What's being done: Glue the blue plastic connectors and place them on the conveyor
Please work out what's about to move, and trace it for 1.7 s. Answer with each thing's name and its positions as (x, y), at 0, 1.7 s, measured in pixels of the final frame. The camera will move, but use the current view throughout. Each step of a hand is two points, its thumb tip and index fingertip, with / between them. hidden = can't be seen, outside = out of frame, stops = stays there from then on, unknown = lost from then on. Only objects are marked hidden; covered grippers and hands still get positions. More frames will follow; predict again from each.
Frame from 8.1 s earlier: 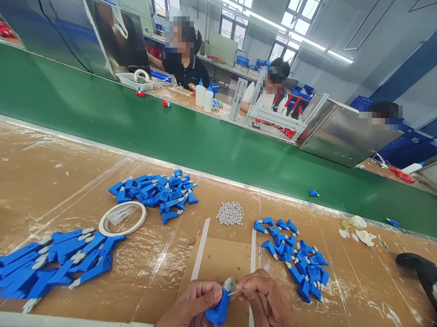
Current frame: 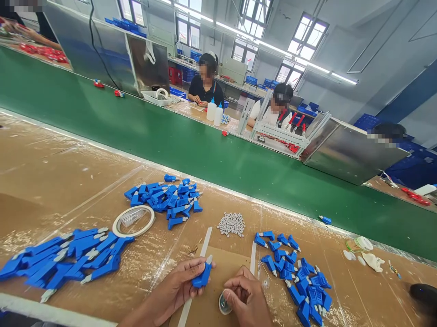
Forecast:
blue plastic connector with white tip: (203, 275) (214, 310)
left hand: (208, 263)/(212, 268) (217, 293)/(223, 312)

